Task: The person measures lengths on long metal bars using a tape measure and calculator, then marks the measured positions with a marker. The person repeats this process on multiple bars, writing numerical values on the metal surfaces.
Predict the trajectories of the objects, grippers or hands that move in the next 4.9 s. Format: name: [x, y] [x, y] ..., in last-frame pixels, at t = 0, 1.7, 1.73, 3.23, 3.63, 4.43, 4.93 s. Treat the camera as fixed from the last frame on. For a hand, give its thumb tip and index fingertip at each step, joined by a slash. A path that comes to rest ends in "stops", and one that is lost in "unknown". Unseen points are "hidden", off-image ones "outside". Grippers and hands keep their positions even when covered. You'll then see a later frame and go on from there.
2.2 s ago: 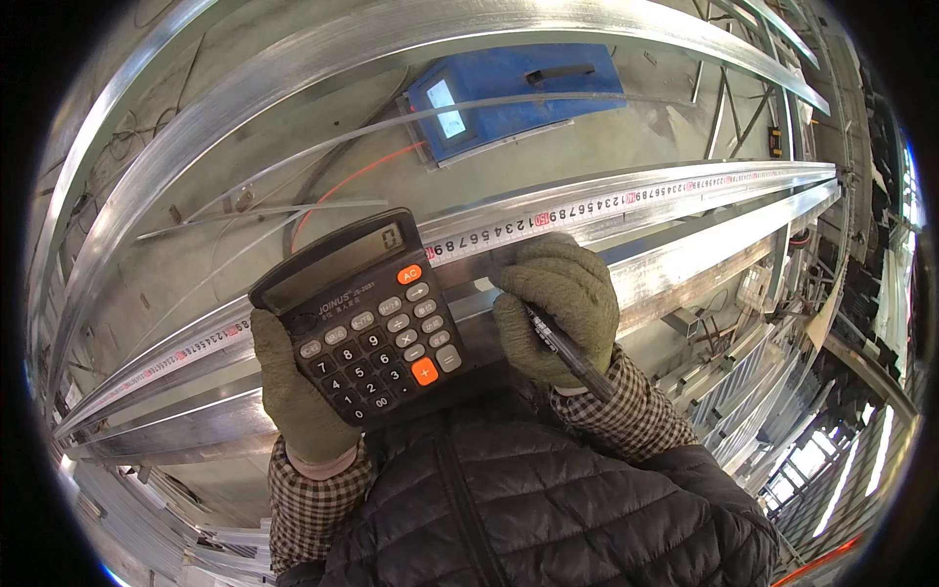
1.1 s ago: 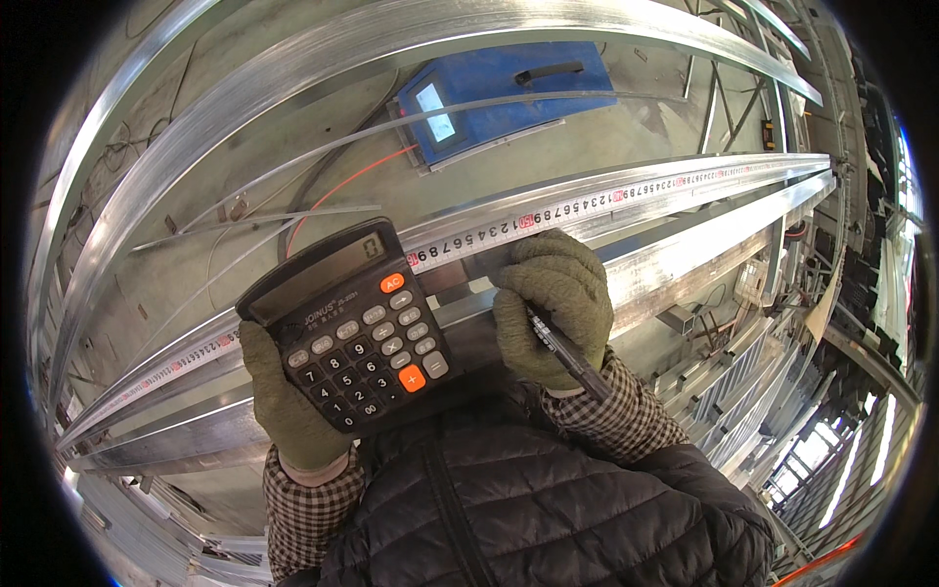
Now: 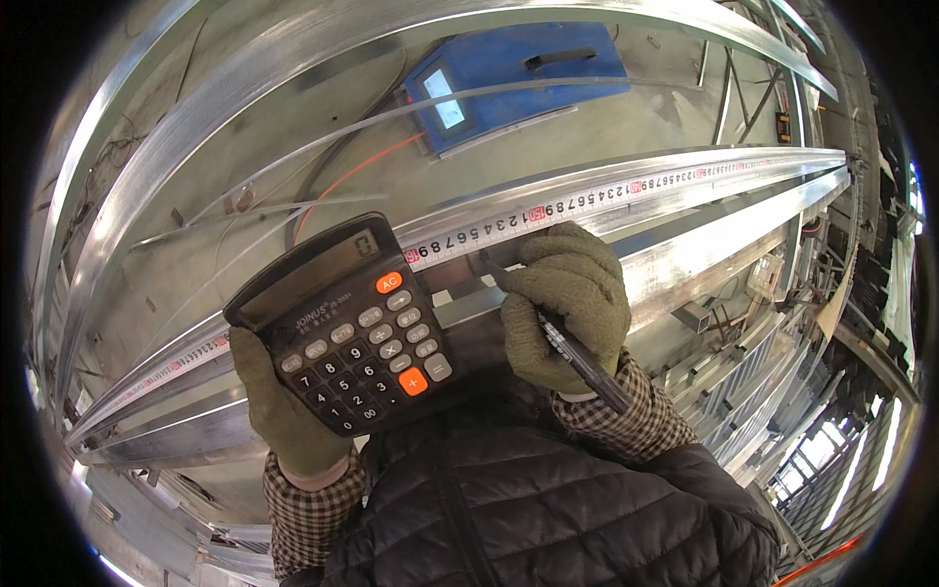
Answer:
black calculator with orange keys: [345, 326] [348, 329] [351, 328] [353, 455] [330, 461] [315, 457] [302, 442]
black marker pen: [559, 339] [562, 355] [567, 351] [479, 506] [459, 525] [468, 518] [470, 511]
left hand: [231, 328]/[292, 265] [232, 319]/[307, 251] [235, 318]/[309, 251] [219, 475]/[300, 387] [193, 474]/[278, 388] [176, 464]/[268, 384] [169, 454]/[248, 369]
right hand: [503, 285]/[510, 278] [505, 316]/[511, 310] [506, 313]/[513, 308] [429, 518]/[419, 531] [401, 524]/[395, 538] [401, 516]/[393, 534] [409, 503]/[399, 532]

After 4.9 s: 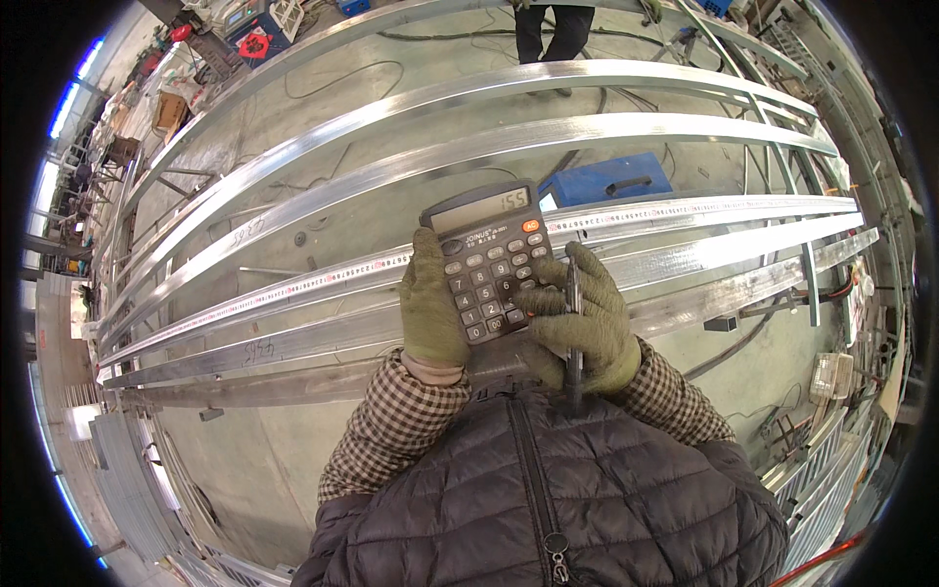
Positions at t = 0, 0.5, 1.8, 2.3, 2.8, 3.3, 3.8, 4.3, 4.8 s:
black calculator with orange keys: [490, 261] [491, 261] [490, 261] [494, 263] [487, 261] [496, 266] [493, 268] [500, 269] [462, 270]
black marker pen: [574, 330] [589, 310] [567, 339] [540, 339] [562, 327] [560, 315] [614, 327] [629, 312] [662, 282]
left hand: [413, 229]/[479, 221] [417, 226]/[481, 219] [415, 227]/[480, 221] [423, 228]/[489, 223] [415, 229]/[474, 221] [428, 234]/[487, 230] [423, 230]/[474, 226] [437, 231]/[485, 232] [409, 234]/[446, 230]
right hand: [528, 350]/[527, 327] [534, 333]/[538, 305] [529, 356]/[526, 336] [511, 363]/[504, 342] [528, 351]/[524, 334] [524, 323]/[526, 309] [569, 330]/[577, 321] [590, 314]/[596, 291] [644, 266]/[644, 248]

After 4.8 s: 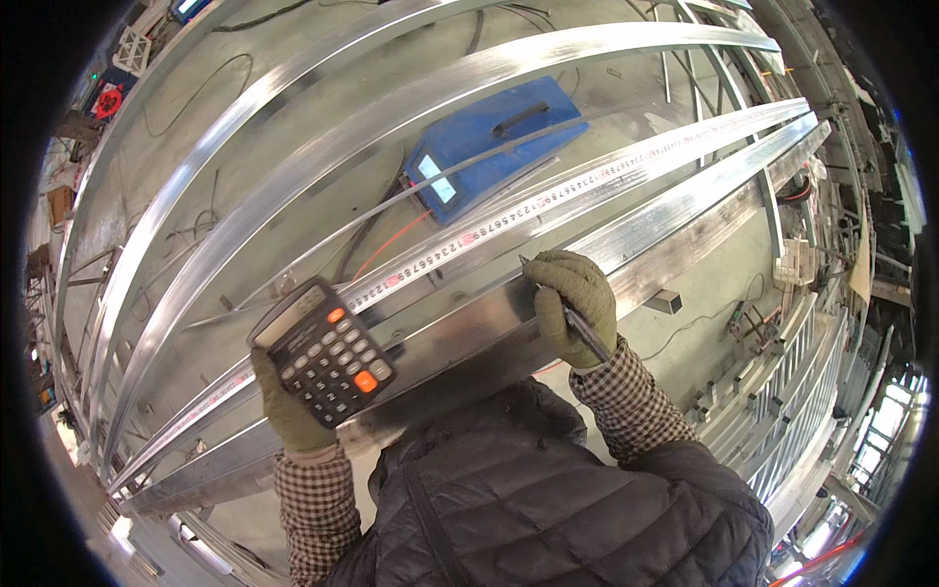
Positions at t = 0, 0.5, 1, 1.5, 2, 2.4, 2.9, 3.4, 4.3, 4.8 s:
black calculator with orange keys: [323, 354] [311, 360] [293, 374] [290, 384] [293, 406] [275, 426] [259, 421] [267, 393] [263, 395] [262, 403]
black marker pen: [568, 311] [514, 320] [513, 309] [512, 304] [537, 289] [476, 349] [424, 361] [423, 372] [404, 386] [400, 376]
left hand: [251, 347]/[290, 312] [246, 356]/[274, 324] [230, 384]/[255, 344] [228, 396]/[250, 355] [234, 423]/[252, 385] [220, 438]/[240, 403] [206, 421]/[229, 390] [209, 387]/[243, 356] [206, 390]/[234, 361] [202, 397]/[230, 371]
right hand: [540, 288]/[535, 270] [480, 301]/[483, 283] [482, 288]/[482, 271] [476, 285]/[481, 273] [501, 269]/[507, 260] [444, 332]/[446, 315] [394, 347]/[402, 332] [390, 360]/[396, 347] [377, 370]/[371, 356] [381, 355]/[373, 342]

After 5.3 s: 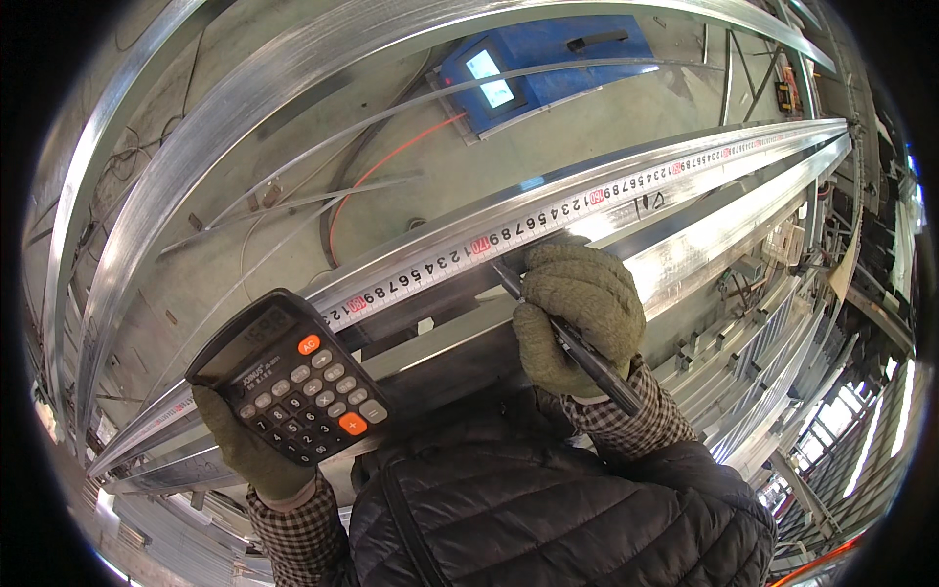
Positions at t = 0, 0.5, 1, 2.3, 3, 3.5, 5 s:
black calculator with orange keys: [289, 379] [289, 378] [288, 374] [263, 399] [242, 411] [256, 391] [252, 396]
black marker pen: [566, 338] [569, 341] [576, 338] [403, 483] [433, 404] [439, 387] [443, 401]
left hand: [195, 390]/[229, 335] [195, 389]/[230, 332] [196, 388]/[226, 331] [184, 400]/[223, 351] [173, 402]/[210, 358] [182, 392]/[219, 348] [179, 406]/[207, 361]
right hand: [521, 298]/[529, 285] [523, 303]/[531, 294] [529, 287]/[542, 283] [363, 470]/[348, 453] [392, 368]/[386, 363] [394, 352]/[390, 347] [393, 354]/[387, 352]

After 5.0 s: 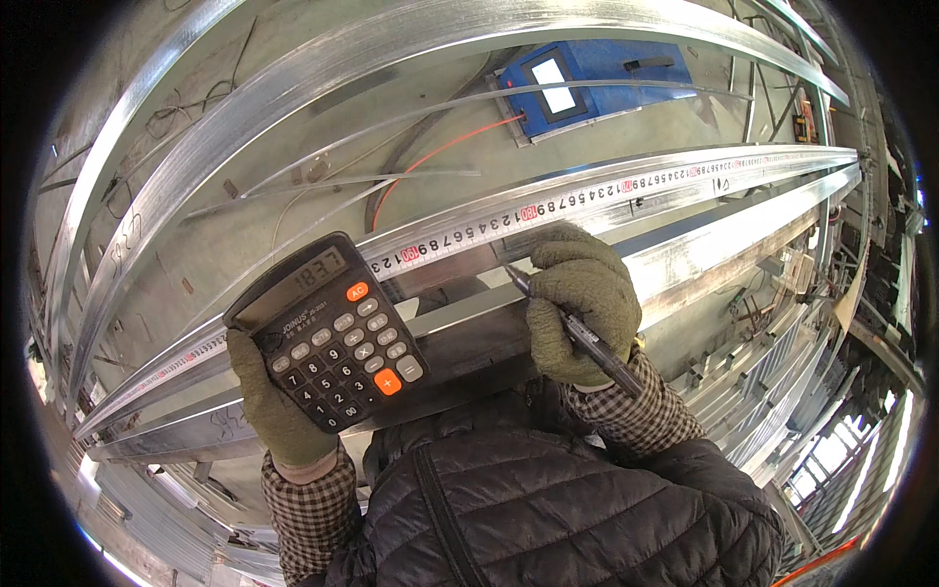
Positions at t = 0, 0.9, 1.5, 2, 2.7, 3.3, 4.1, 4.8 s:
black calculator with orange keys: [327, 333] [297, 362] [245, 422] [244, 388] [236, 369] [234, 374] [232, 373] [208, 407]
black marker pen: [574, 329] [582, 325] [358, 488] [394, 462] [432, 388] [418, 382] [426, 377] [362, 442]
left hand: [228, 335]/[278, 286] [205, 380]/[241, 322] [173, 418]/[207, 374] [170, 380]/[209, 338] [166, 372]/[196, 327] [162, 377]/[191, 334] [162, 377]/[191, 333] [152, 412]/[172, 371]
right hand: [520, 286]/[529, 274] [534, 287]/[544, 276] [328, 469]/[303, 474] [355, 431]/[326, 427] [393, 349]/[389, 340] [388, 338]/[377, 328] [396, 327]/[388, 327] [331, 406]/[300, 406]

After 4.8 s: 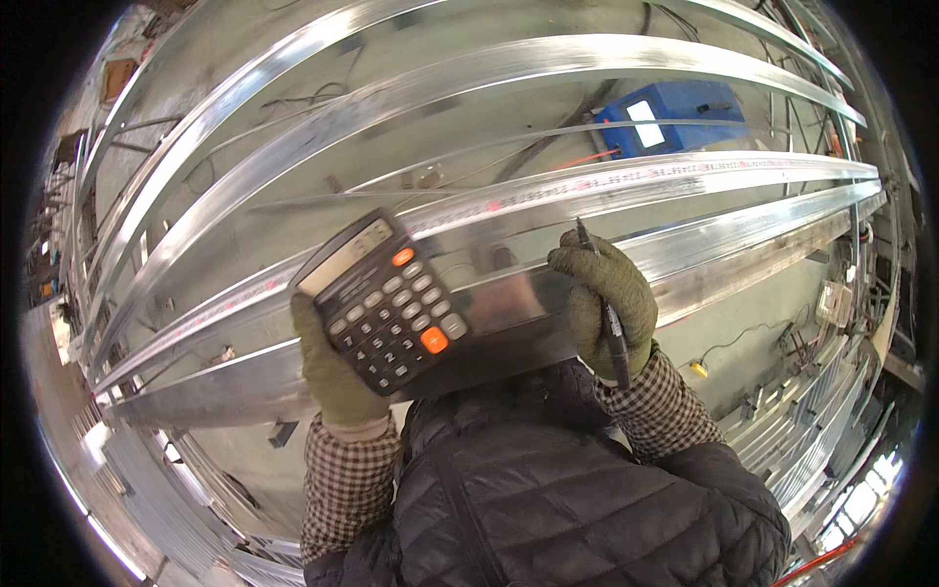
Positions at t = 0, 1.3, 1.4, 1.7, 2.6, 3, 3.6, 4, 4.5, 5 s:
black calculator with orange keys: [379, 304] [343, 287] [342, 287] [343, 289] [341, 295] [340, 294] [338, 293] [337, 293] [331, 296] [272, 352]
black marker pen: [606, 302] [544, 303] [542, 300] [542, 286] [536, 282] [535, 284] [541, 290] [538, 290] [543, 302] [399, 404]
left hand: [291, 297]/[342, 256] [271, 271]/[317, 243] [271, 270]/[318, 242] [269, 272]/[317, 244] [264, 282]/[309, 254] [262, 284]/[306, 255] [260, 283]/[305, 252] [259, 282]/[305, 251] [249, 289]/[288, 256] [206, 351]/[241, 311]
right hand: [564, 284]/[562, 260] [510, 280]/[507, 258] [509, 273]/[510, 255] [502, 255]/[507, 243] [498, 258]/[510, 245] [503, 261]/[509, 243] [507, 261]/[511, 247] [508, 251]/[513, 242] [513, 270]/[513, 250] [372, 391]/[345, 386]

